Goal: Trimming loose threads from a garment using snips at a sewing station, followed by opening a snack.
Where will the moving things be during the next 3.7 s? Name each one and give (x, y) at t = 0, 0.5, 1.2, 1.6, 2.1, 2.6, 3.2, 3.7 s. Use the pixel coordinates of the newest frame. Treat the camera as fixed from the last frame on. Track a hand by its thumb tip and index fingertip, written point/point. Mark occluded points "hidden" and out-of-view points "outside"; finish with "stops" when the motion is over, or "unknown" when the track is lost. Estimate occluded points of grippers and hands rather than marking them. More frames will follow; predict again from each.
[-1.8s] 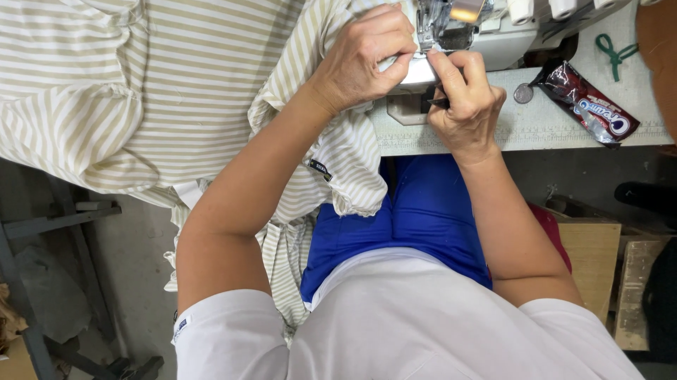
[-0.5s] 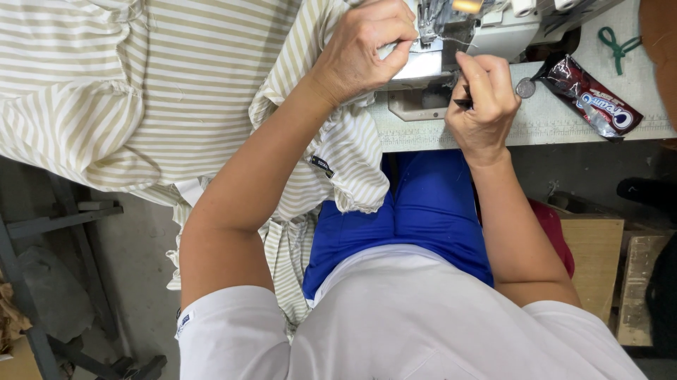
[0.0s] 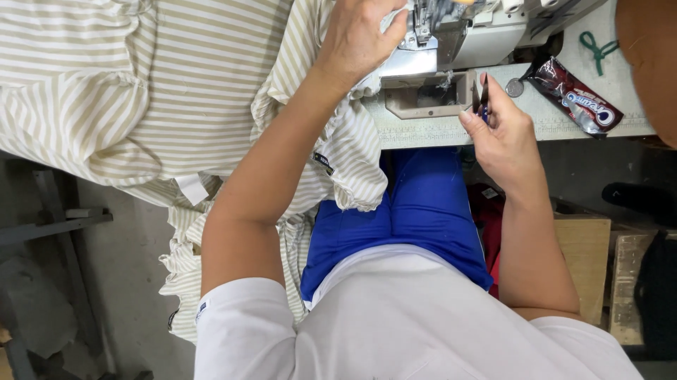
beige and white striped garment: (323, 125) (324, 133) (322, 110) (326, 135) (340, 195) (335, 194) (338, 179) (328, 184)
blue thread snips: (481, 101) (441, 84) (405, 113) (380, 133) (407, 214) (416, 195) (502, 109) (520, 119)
left hand: (401, 10)/(397, 14) (359, 16)/(355, 29) (351, 39)/(347, 54) (334, 87)/(336, 97) (333, 173)/(339, 162) (360, 192)/(363, 183) (301, 179)/(307, 174) (285, 195)/(285, 182)
right hand: (465, 112)/(474, 73) (431, 88)/(446, 53) (402, 29)/(405, 23) (348, 115)/(362, 101) (371, 168)/(376, 164) (378, 167)/(384, 166) (496, 116)/(517, 87) (401, 130)/(393, 119)

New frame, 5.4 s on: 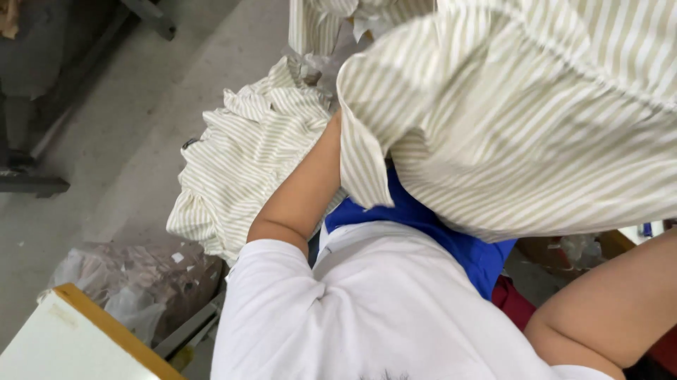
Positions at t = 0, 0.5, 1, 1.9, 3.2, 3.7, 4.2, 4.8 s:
beige and white striped garment: (508, 121) (375, 153) (214, 129) (298, 155) stops
Cream-O cookie packet: hidden hidden hidden outside (478, 187) (475, 206) (476, 210) (497, 195)
left hand: (383, 34)/(448, 17) (170, 165)/(164, 137) (126, 230)/(102, 260) (445, 204)/(452, 190) (456, 193)/(451, 194) (452, 202)/(450, 203) (450, 206)/(450, 207) (462, 176)/(467, 169)

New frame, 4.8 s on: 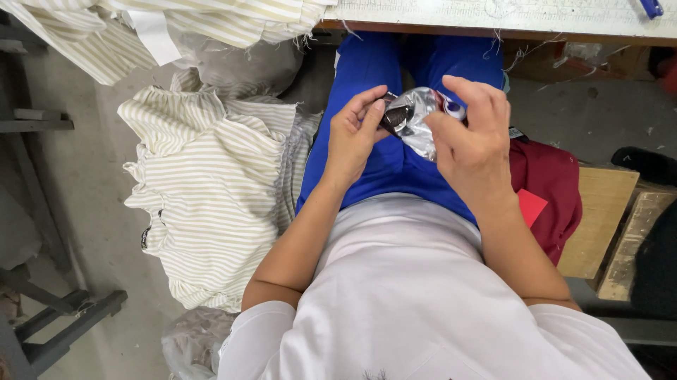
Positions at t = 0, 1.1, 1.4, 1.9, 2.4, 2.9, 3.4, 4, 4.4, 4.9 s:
Cream-O cookie packet: (420, 118) (410, 123) (416, 134) (446, 173) (444, 194) (443, 192) (434, 186) (432, 89) (430, 93) outside
dark chocolate sandwich cookie: (397, 115) (430, 118) (458, 123) hidden hidden hidden hidden (468, 116) (432, 99) hidden
left hand: (381, 103)/(384, 87) (375, 99)/(374, 90) (380, 108)/(379, 100) (409, 140)/(413, 132) (413, 159)/(417, 151) (414, 160)/(417, 153) (411, 159)/(415, 153) (371, 82)/(369, 62) (388, 82)/(383, 58) (391, 109)/(382, 79)
right hand: (432, 110)/(434, 119) (440, 123)/(441, 116) (476, 132)/(470, 116) (597, 346)/outside outside outside outside (483, 113)/(493, 105) (445, 93)/(446, 84) (676, 16)/outside

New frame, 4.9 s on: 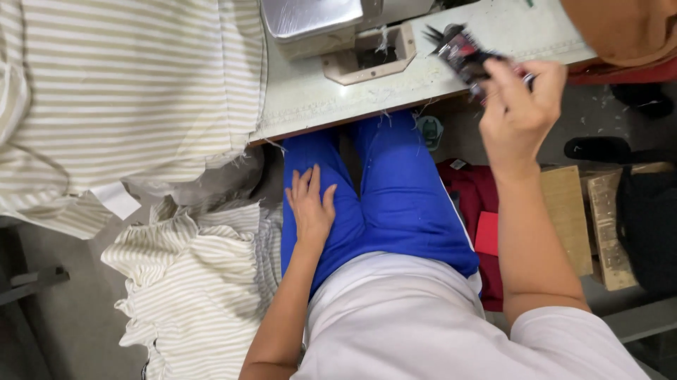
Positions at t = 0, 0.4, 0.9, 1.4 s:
Cream-O cookie packet: (476, 63) (531, 17) (546, 57) (546, 57)
left hand: (334, 184)/(319, 163) (334, 181)/(322, 163) (333, 174)/(307, 156) (332, 157)/(289, 146)
right hand: (495, 70)/(488, 62) (530, 33)/(538, 20) (510, 111)/(506, 134) (432, 139)/(431, 142)

